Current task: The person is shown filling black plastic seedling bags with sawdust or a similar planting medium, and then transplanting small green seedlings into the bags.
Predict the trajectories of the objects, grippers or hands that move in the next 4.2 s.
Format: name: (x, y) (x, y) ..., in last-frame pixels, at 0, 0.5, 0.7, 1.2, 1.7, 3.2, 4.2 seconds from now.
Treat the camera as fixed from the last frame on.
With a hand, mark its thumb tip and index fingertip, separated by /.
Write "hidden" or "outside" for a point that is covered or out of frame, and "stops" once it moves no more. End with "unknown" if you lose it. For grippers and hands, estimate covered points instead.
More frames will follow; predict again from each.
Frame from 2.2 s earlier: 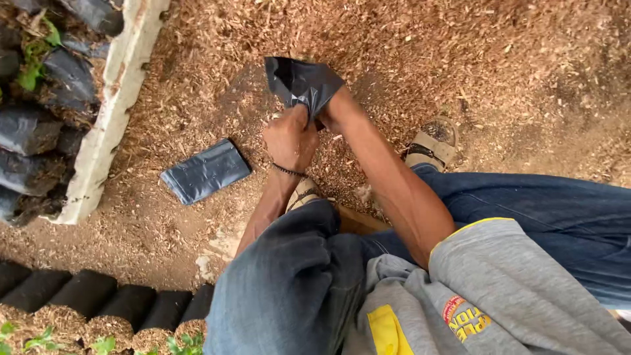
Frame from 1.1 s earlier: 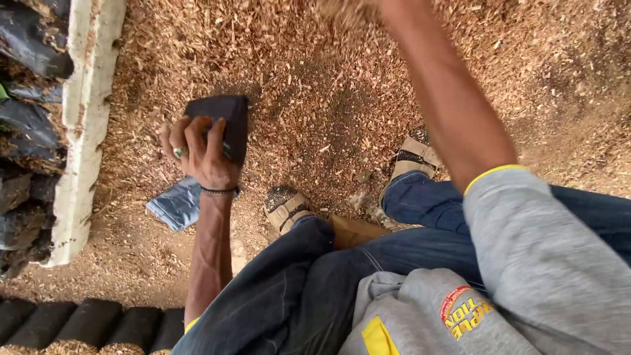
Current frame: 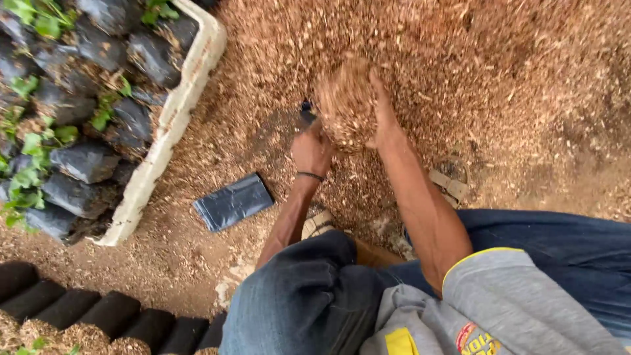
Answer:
large black plastic planting bag: (309, 110) (325, 112) (333, 132) (333, 122) (335, 131) (332, 143) (332, 124)
left hand: (320, 133)/(321, 117) (305, 127)/(298, 110) (311, 133)/(298, 111) (310, 117)/(305, 103) (296, 108)/(300, 100) (306, 136)/(292, 120) (313, 138)/(295, 125)
right hand: (371, 73)/(355, 89) (332, 122)/(329, 117) (332, 123)/(336, 124) (385, 118)/(373, 93) (333, 111)/(324, 98) (322, 136)/(329, 140) (328, 124)/(335, 129)

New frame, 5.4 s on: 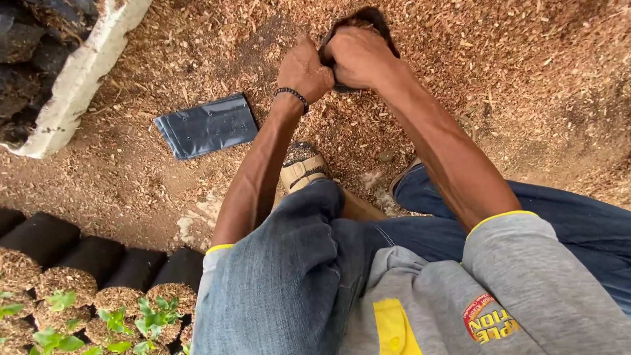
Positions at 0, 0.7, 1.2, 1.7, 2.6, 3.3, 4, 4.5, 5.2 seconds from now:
large black plastic planting bag: (357, 47) (340, 60) (335, 53) (344, 41) (352, 96) (348, 63) (361, 46) (359, 50) (343, 60)
left hand: (317, 72)/(302, 47) (314, 65)/(299, 40) (318, 74)/(305, 50) (320, 61)/(307, 54) (327, 104)/(322, 98) (320, 68)/(316, 49) (323, 59)/(311, 29) (316, 61)/(311, 43) (312, 58)/(307, 44)
right hand: (350, 63)/(343, 57) (364, 58)/(355, 44) (352, 54)/(347, 39) unknown

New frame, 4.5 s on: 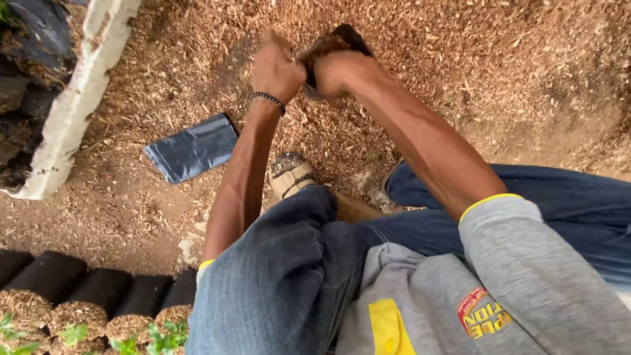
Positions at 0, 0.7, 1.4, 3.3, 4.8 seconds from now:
large black plastic planting bag: (333, 53) (318, 65) (329, 55) (322, 72) (328, 61)
left hand: (292, 70)/(286, 53) (288, 68)/(282, 54) (298, 83)/(292, 69) (306, 48)/(303, 29) (294, 51)/(279, 33)
right hand: (327, 76)/(329, 80) (328, 77)/(330, 78) (336, 88)/(335, 89) unknown

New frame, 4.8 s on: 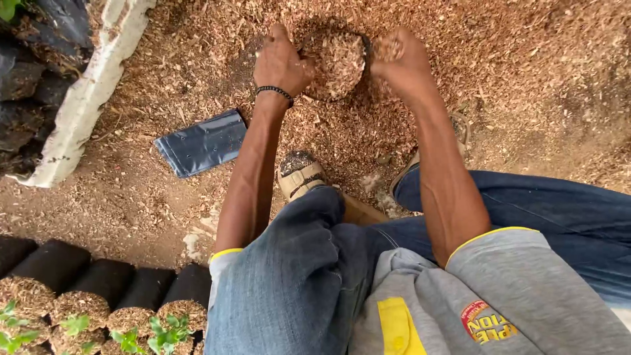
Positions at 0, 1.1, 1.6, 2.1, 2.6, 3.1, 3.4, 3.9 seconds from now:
large black plastic planting bag: (335, 66) (317, 82) stops
green seedling with root ball: hidden hidden hidden outside outside outside outside (381, 3)
small black plastic seedling bag: hidden hidden hidden outside (187, 38) outside outside (345, 19)
left hand: (302, 55)/(288, 37) (136, 45)/(151, 48) outside outside (209, 52)/(140, 33) outside (312, 12)/outside (322, 51)/outside
right hand: (373, 76)/(376, 50) (257, 47)/(257, 41) (247, 101)/(239, 61) (233, 94)/(250, 80) (191, 63)/(187, 36) (286, 28)/outside (317, 22)/outside (344, 26)/(355, 0)

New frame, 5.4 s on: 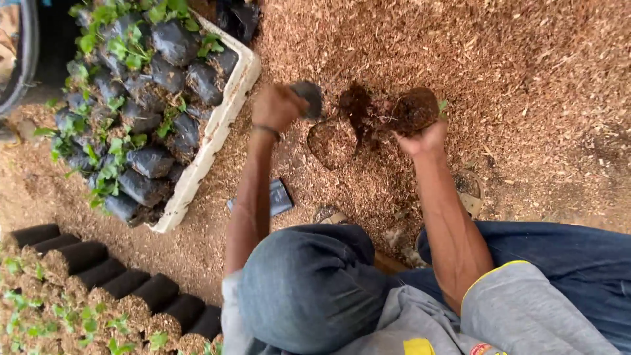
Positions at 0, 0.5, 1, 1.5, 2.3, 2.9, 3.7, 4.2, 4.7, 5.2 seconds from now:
large black plastic planting bag: (332, 143) (332, 143) (332, 143) (332, 143) (332, 143) (332, 143) (346, 122) (346, 125) (353, 123) (362, 123)
green seedling with root ball: (420, 108) (399, 61) (364, 64) (350, 65) (372, 70) (391, 80) (318, 133) (319, 125) (337, 121) (337, 121)
left hand: (302, 96)/(298, 100) (359, 61)/(369, 51) (356, 73)/(365, 61) (356, 60)/(361, 54) (359, 52)/(365, 43) (340, 75)/(342, 51) (338, 113)/(339, 104) (341, 117)/(340, 99) (352, 107)/(352, 91) (340, 116)/(335, 106)
right hand: (436, 103)/(410, 90) (424, 56)/(409, 51) (366, 87)/(368, 59) (393, 83)/(389, 49) (392, 52)/(378, 58) (392, 80)/(401, 69) (351, 147)/(347, 125) (355, 149)/(352, 124) (383, 188)/(379, 180) (429, 76)/(421, 53)

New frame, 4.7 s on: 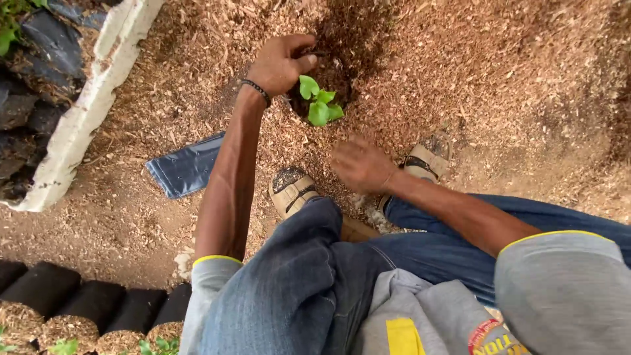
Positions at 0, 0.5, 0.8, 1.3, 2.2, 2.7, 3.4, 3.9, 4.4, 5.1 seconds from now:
large black plastic planting bag: (320, 87) (327, 85) (326, 87) (322, 101) (322, 101) (346, 100) stops
green seedling with root ball: (320, 99) (320, 99) (320, 99) (320, 99) (320, 99) (320, 99) (303, 82) (327, 78) (321, 72) (321, 69)
left hand: (314, 62)/(311, 38) (294, 70)/(287, 56) (298, 58)/(302, 45) (289, 65)/(290, 55) (296, 85)/(290, 59) (328, 116)/(302, 58) (311, 95)/(304, 93) (338, 95)/(329, 70) (327, 87)/(320, 61) (303, 80)/(297, 98)
right hand: (344, 163)/(339, 153) (399, 31)/outside (378, 86)/(385, 40) (296, 66)/(298, 21) (315, 71)/(308, 44) (364, 50)/(375, 8) (337, 64)/(337, 53) (374, 98)/(380, 74) (352, 76)/(358, 54) (343, 120)/(327, 107)

